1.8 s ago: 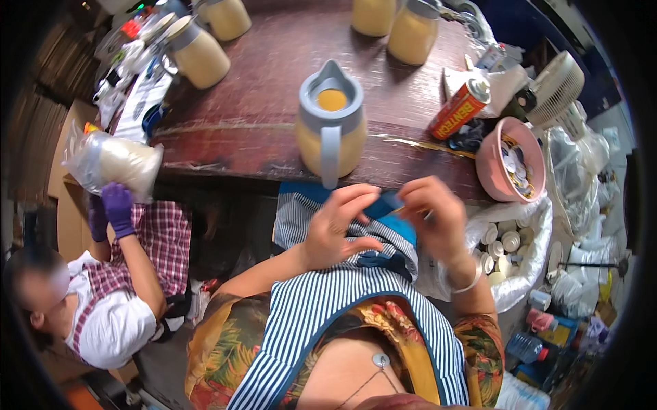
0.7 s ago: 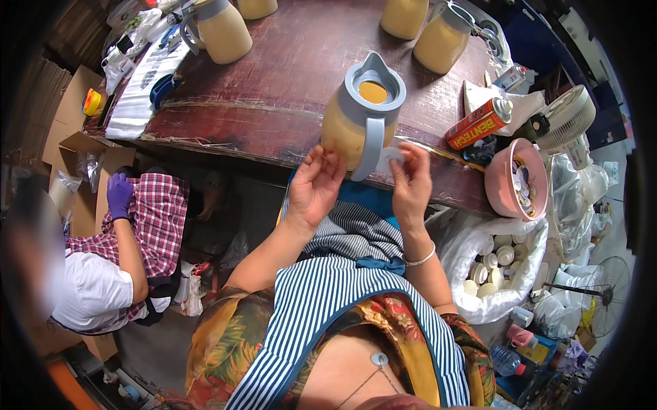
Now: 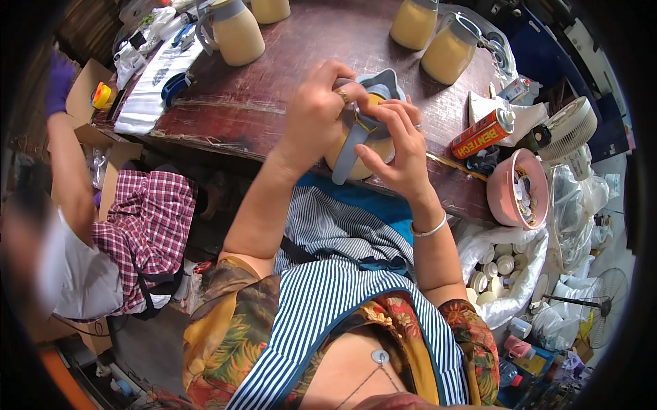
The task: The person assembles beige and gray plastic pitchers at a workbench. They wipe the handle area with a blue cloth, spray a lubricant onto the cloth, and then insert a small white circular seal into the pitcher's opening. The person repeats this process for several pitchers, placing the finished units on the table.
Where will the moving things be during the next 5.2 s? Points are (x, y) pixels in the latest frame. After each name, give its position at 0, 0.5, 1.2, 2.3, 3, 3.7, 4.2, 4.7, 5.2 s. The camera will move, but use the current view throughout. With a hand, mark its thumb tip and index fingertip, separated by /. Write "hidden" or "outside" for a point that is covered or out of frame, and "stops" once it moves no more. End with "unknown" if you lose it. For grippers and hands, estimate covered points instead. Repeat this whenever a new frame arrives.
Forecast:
beige pitcher with gray handle: (364, 125) (357, 132) (349, 142) (341, 162) (341, 133) (319, 193) (332, 112) (223, 61) (220, 84)
round tag with gold string: (378, 131) hidden hidden hidden (309, 96) (295, 127) (305, 72) hidden hidden
round cream lid: hidden hidden (511, 260) (353, 163) (388, 118) (326, 171) (353, 79) (202, 25) (198, 48)
beige pitcher with gray handle: (451, 49) (451, 49) (451, 49) (451, 49) (451, 49) (451, 49) (451, 49) (450, 51) (413, 85)
left hand: (340, 102)/(361, 97) (333, 122)/(326, 103) (323, 136)/(312, 117) (327, 163)/(324, 132) (357, 157)/(359, 123) (320, 181)/(325, 151) (341, 120)/(324, 102) (208, 83)/(185, 79) (350, 89)/(341, 65)
right hand: (352, 152)/(367, 112) (402, 199)/(427, 175) (503, 252)/(521, 255) (369, 201)/(339, 153) (386, 168)/(392, 104) (361, 223)/(319, 213) (343, 115)/(342, 57) (450, 33)/(471, 26) (442, 74)/(439, 63)

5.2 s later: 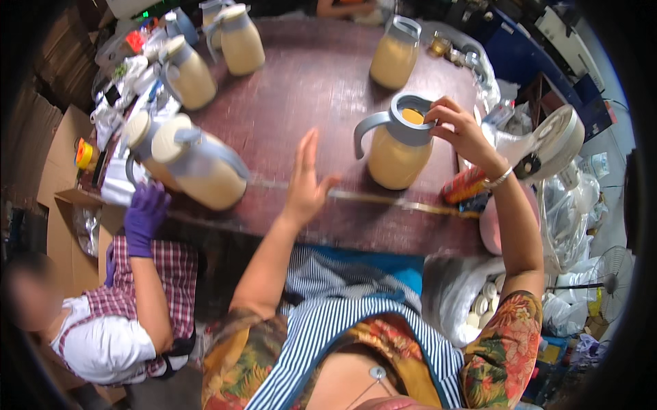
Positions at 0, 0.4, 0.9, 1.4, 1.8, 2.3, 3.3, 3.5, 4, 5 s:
beige pitcher with gray handle: (400, 143) (387, 175) (399, 178) (408, 178) (427, 194) (437, 198) (440, 203) (435, 211) (435, 215) (427, 213)
blue cloth with black edging: (472, 203) (472, 203) (472, 203) (477, 194) (455, 227) (433, 211) (426, 225) (427, 221) (425, 218) (421, 233)
left hand: (339, 167)/(326, 140) (401, 177)/(394, 167) (402, 227)/(406, 220) (405, 218)/(406, 220) (428, 215)/(422, 226) (411, 183)/(414, 200) (415, 192)/(417, 208) (411, 195)/(414, 211) (416, 205)/(417, 219) (403, 211)/(408, 225)
right hand: (431, 132)/(428, 121) (419, 144)/(405, 121) (424, 201)/(424, 193) (468, 204)/(469, 204) (474, 236)/(470, 234) (419, 219)/(422, 207) (415, 210)/(411, 207) (421, 209)/(413, 207) (424, 209)/(417, 203) (417, 220)/(409, 207)

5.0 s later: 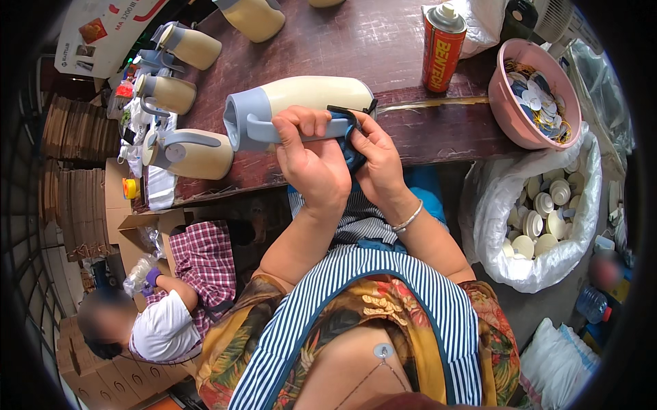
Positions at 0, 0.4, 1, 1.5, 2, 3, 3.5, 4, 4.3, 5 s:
beige pitcher with gray handle: (296, 111) (300, 111) (300, 112) (301, 117) (303, 113) (301, 105) (298, 101) (298, 99) (303, 96) (304, 92)
blue cloth with black edging: (350, 135) (350, 133) (352, 141) (359, 140) (354, 143) (352, 164) (346, 168) (341, 171) (335, 174) (344, 155)
left hand: (271, 121)/(300, 132) (274, 125)/(304, 132) (273, 127)/(302, 133) (272, 131)/(304, 137) (269, 131)/(301, 136) (250, 115)/(281, 123) (259, 109)/(291, 125) (246, 105)/(280, 121) (248, 102)/(280, 119) (251, 90)/(280, 99)
right hand: (355, 123)/(341, 112) (358, 127)/(348, 115) (361, 120)/(351, 113) (363, 117)/(357, 111) (365, 122)/(352, 126) (345, 138)/(339, 126) (342, 138)/(351, 133) (339, 137)/(347, 133) (329, 144)/(335, 131) (359, 109)/(347, 121)

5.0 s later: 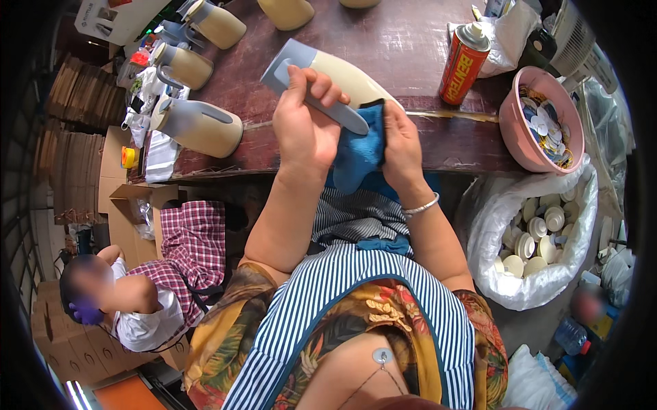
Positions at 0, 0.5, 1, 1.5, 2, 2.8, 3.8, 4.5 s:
beige pitcher with gray handle: (326, 84) (320, 91) (302, 93) (303, 91) (310, 91) stops
blue cloth with black edging: (359, 149) (357, 161) (491, 101) (464, 75) (465, 81) (469, 90) (491, 44) (409, 114)
orange spray can: (464, 65) (464, 65) (464, 65) (464, 65) (464, 65) (464, 65) (464, 67) (417, 169)
left hand: (285, 68)/(311, 82) (287, 71)/(312, 88) (328, 105)/(335, 124) (336, 113)/(341, 128) (340, 122)/(348, 133) (332, 127)/(332, 125) (475, 88)/(460, 47) (426, 138)/(447, 148)
right hand: (382, 107)/(367, 116) (362, 124)/(365, 121) (522, 83)/(526, 76) (481, 29)/(486, 26) (479, 29)/(484, 28) (466, 29)/(470, 28) (517, 14)/(507, 13) (459, 83)/(438, 89)

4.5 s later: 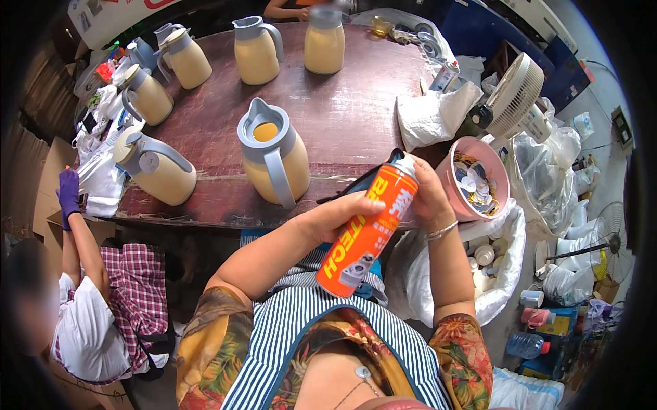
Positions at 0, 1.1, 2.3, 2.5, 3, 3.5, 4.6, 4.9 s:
blue cloth with black edging: (361, 181) (305, 218) (383, 195) (375, 214) (366, 230) (380, 235) (373, 257) (373, 255)
orange spray can: (368, 228) (352, 221) (367, 234) (369, 247) (326, 278) (326, 293) (336, 270) (352, 277)
left hand: (380, 204)/(392, 210) (344, 175)/(381, 196) (360, 264)/(373, 218) (356, 274)/(373, 229) (332, 306)/(347, 267) (325, 318)/(338, 284) (322, 298)/(346, 262) (331, 301)/(358, 260)
right hand: (406, 157)/(388, 161) (374, 187)/(364, 186) (403, 199)/(397, 189) (390, 221)/(384, 209) (383, 256)/(378, 246) (376, 276)/(374, 266) (373, 250)/(368, 248) (380, 266)/(374, 256)

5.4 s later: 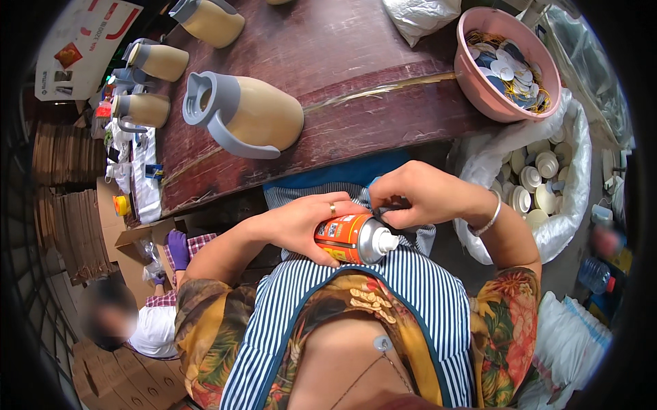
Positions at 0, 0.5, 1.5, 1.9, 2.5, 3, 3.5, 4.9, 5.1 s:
beige pitcher with gray handle: (246, 114) (246, 114) (246, 114) (255, 125) (242, 136) (244, 140) (241, 137) (236, 146) (228, 157)
blue cloth with black edging: (386, 210) (411, 170) (327, 161) (345, 159) (316, 188) (317, 188) (320, 187) (314, 163) (322, 159)
orange spray can: (352, 239) (422, 54) (418, 49) stops
left hand: (334, 268)/(369, 215) (441, 95)/(420, 36) (304, 112)/(292, 95) (247, 94)/(268, 109) (239, 114)/(265, 136) (238, 112)/(265, 135) (244, 115)/(273, 137) (234, 116)/(269, 123) (247, 116)/(287, 121)
right hand: (389, 222)/(387, 212) (461, 155)/(457, 148) (327, 131)/(324, 128) (354, 129)/(350, 123) (313, 162)/(306, 146) (325, 164)/(312, 143) (320, 159)/(312, 145) (307, 156)/(306, 137) (311, 158)/(317, 142)

